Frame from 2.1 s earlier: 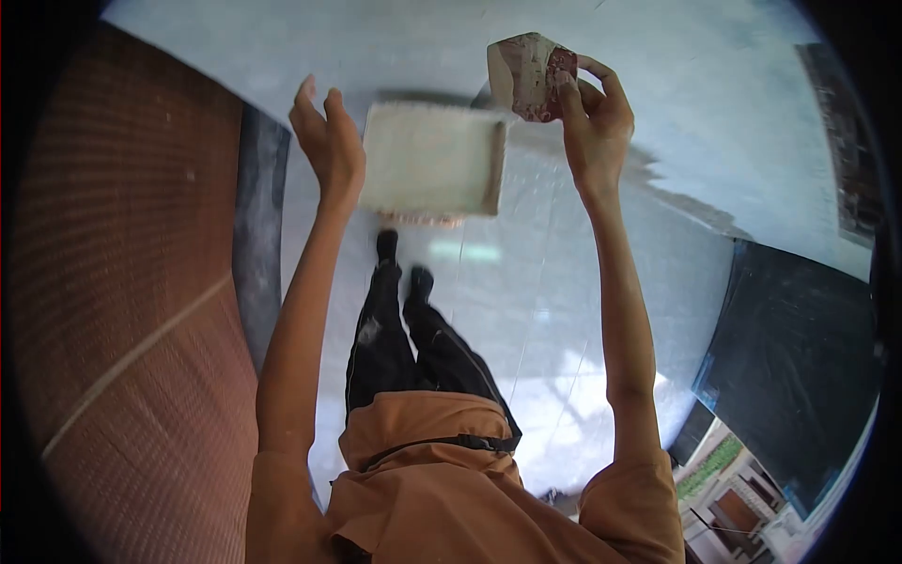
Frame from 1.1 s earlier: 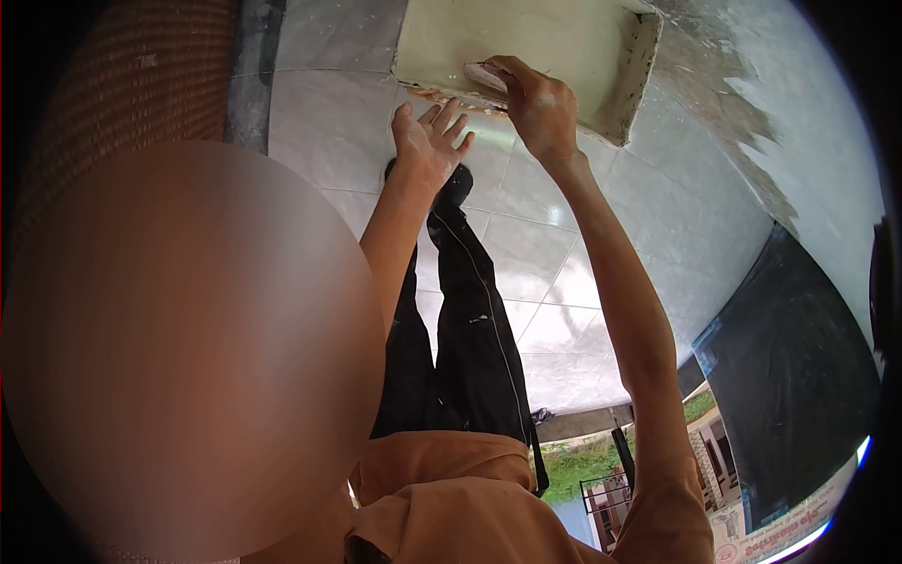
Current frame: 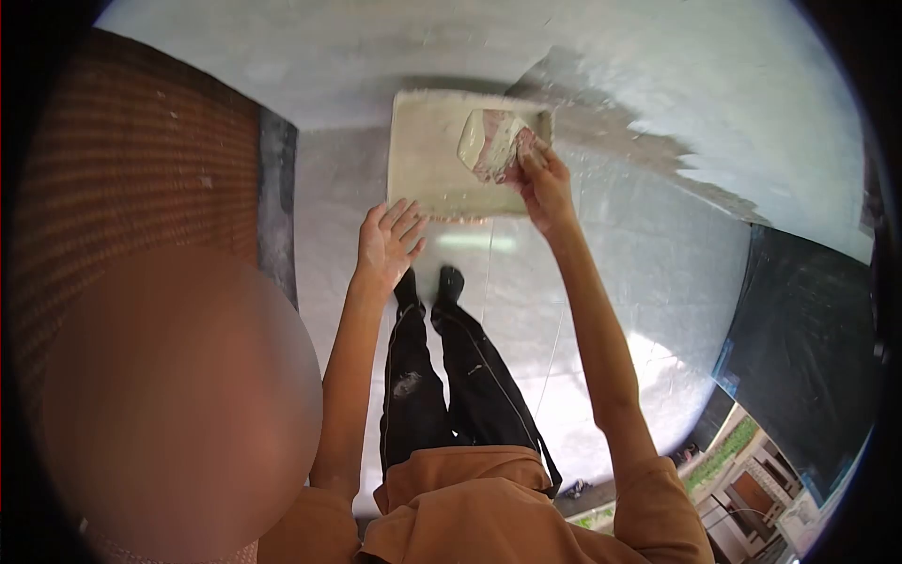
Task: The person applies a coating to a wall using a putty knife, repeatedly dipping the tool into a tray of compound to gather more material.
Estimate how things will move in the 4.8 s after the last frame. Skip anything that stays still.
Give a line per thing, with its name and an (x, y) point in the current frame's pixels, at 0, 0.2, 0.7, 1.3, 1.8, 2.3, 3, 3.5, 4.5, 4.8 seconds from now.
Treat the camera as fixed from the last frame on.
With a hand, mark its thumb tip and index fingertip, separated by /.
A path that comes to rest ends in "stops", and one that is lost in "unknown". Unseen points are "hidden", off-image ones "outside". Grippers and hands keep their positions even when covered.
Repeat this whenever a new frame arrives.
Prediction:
red putty scraper smeared with compound: (496, 145) (549, 92) hidden hidden hidden hidden hidden hidden hidden hidden
left hand: (384, 202)/(405, 200) (371, 117)/(398, 110) unknown
right hand: (521, 150)/(518, 137) (593, 112)/(582, 90) unknown

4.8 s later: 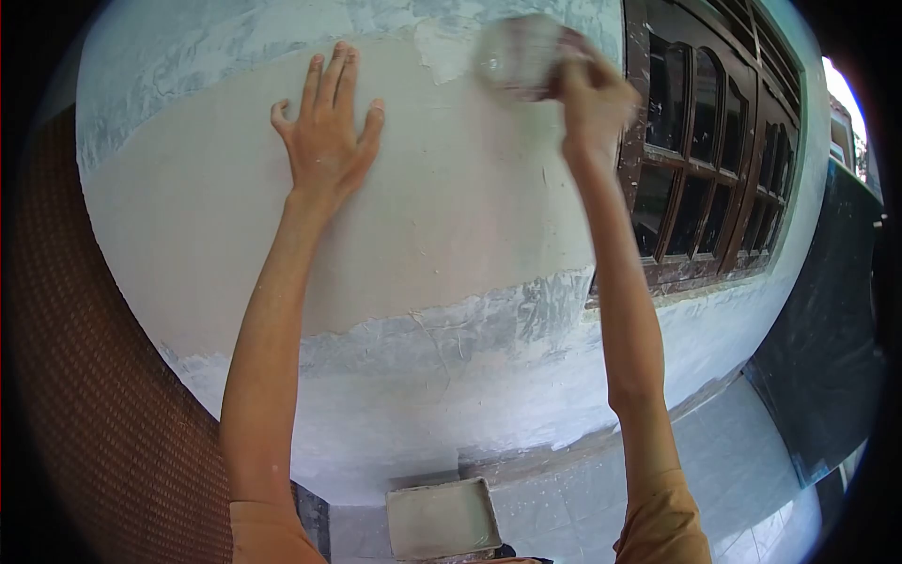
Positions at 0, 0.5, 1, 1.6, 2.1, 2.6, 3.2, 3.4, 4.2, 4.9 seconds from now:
red putty scraper smeared with compound: (528, 58) (482, 82) (496, 54) (522, 64) (472, 107) (505, 97) (607, 71) (479, 43) (514, 97) (557, 47)
right hand: (568, 55)/(569, 37) (523, 65)/(528, 47) (537, 40)/(541, 27) (557, 62)/(566, 46) (508, 97)/(516, 77) (541, 90)/(545, 76) (636, 78)/(641, 62) (524, 35)/(536, 21) (561, 89)/(567, 71) (588, 42)/(590, 30)

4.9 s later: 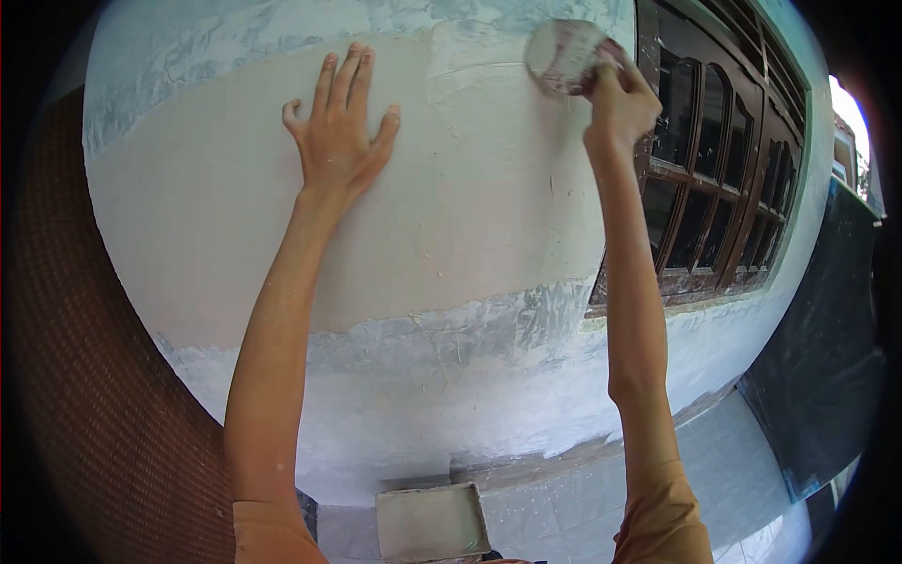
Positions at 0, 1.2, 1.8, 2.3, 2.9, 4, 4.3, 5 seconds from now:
red putty scraper smeared with compound: (571, 58) (545, 74) (607, 118) (429, 447) (420, 549) (405, 552) (414, 545) (419, 493)
left hand: (387, 107)/(373, 50) (389, 107)/(373, 52) (379, 140)/(347, 83) (342, 487)/(323, 473) outside outside/(400, 563) outside (351, 516)/(366, 511)
right hand: (602, 54)/(604, 42) (580, 69)/(582, 55) (639, 122)/(647, 112) (447, 442)/(448, 431) (427, 545)/(420, 540) (409, 544)/(401, 543) (413, 534)/(408, 533) (433, 500)/(436, 490)

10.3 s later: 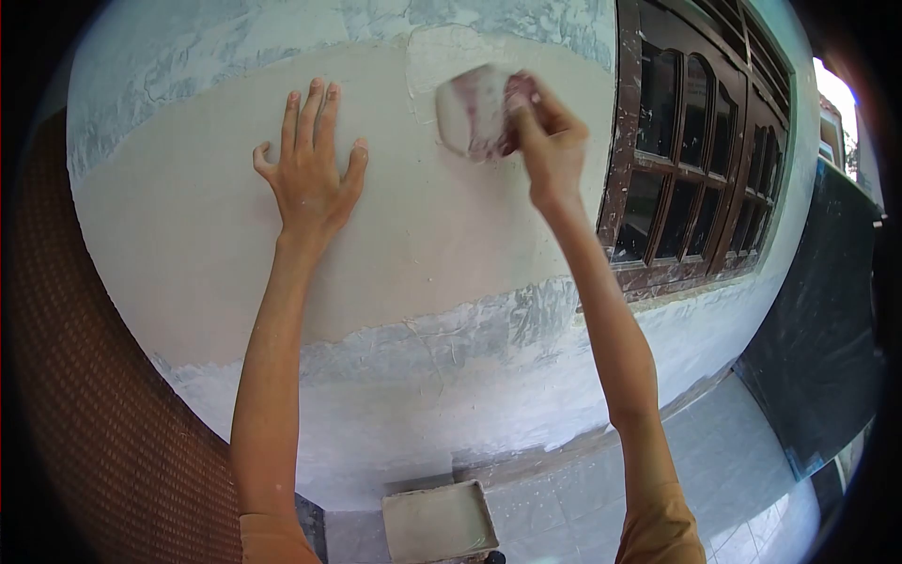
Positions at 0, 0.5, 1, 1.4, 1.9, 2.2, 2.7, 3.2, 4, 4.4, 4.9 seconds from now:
red putty scraper smeared with compound: (483, 113) (516, 123) (579, 135) (516, 67) (570, 64) (485, 83) (488, 70) (464, 117) (568, 177) (414, 414) (419, 544)
left hand: (354, 142)/(337, 86) (356, 146)/(336, 87) (359, 146)/(340, 89) (356, 146)/(336, 89) (355, 147)/(338, 90) (355, 146)/(336, 91) (357, 145)/(337, 90) (357, 146)/(338, 89) (345, 183)/(312, 124) (326, 440)/(302, 416) outside
right hand: (523, 102)/(530, 78) (540, 119)/(547, 96) (602, 133)/(610, 112) (543, 61)/(551, 46) (599, 59)/(607, 45) (519, 77)/(530, 56) (524, 65)/(533, 46) (501, 111)/(511, 89) (595, 180)/(608, 158) (428, 410)/(432, 393) (426, 540)/(419, 534)

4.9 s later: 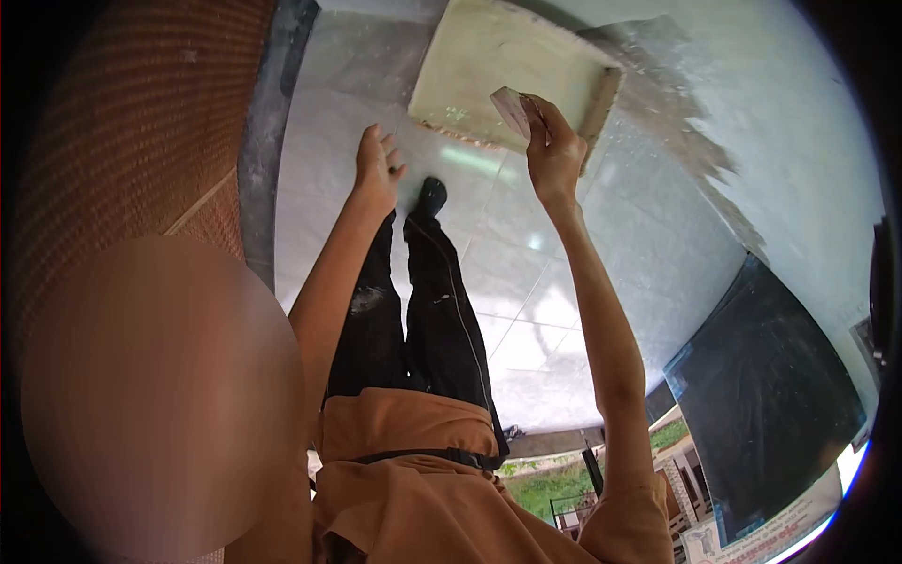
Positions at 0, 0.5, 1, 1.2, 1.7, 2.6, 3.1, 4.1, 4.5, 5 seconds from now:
red putty scraper smeared with compound: (516, 113) (449, 111) (448, 117) (451, 117) (486, 106) hidden hidden hidden hidden hidden
left hand: (373, 122)/(380, 126) (392, 123)/(411, 124) unknown
right hand: (535, 115)/(529, 95) (466, 111)/(454, 100) (466, 117)/(453, 106) (468, 111)/(454, 99) (503, 94)/(498, 81) unknown

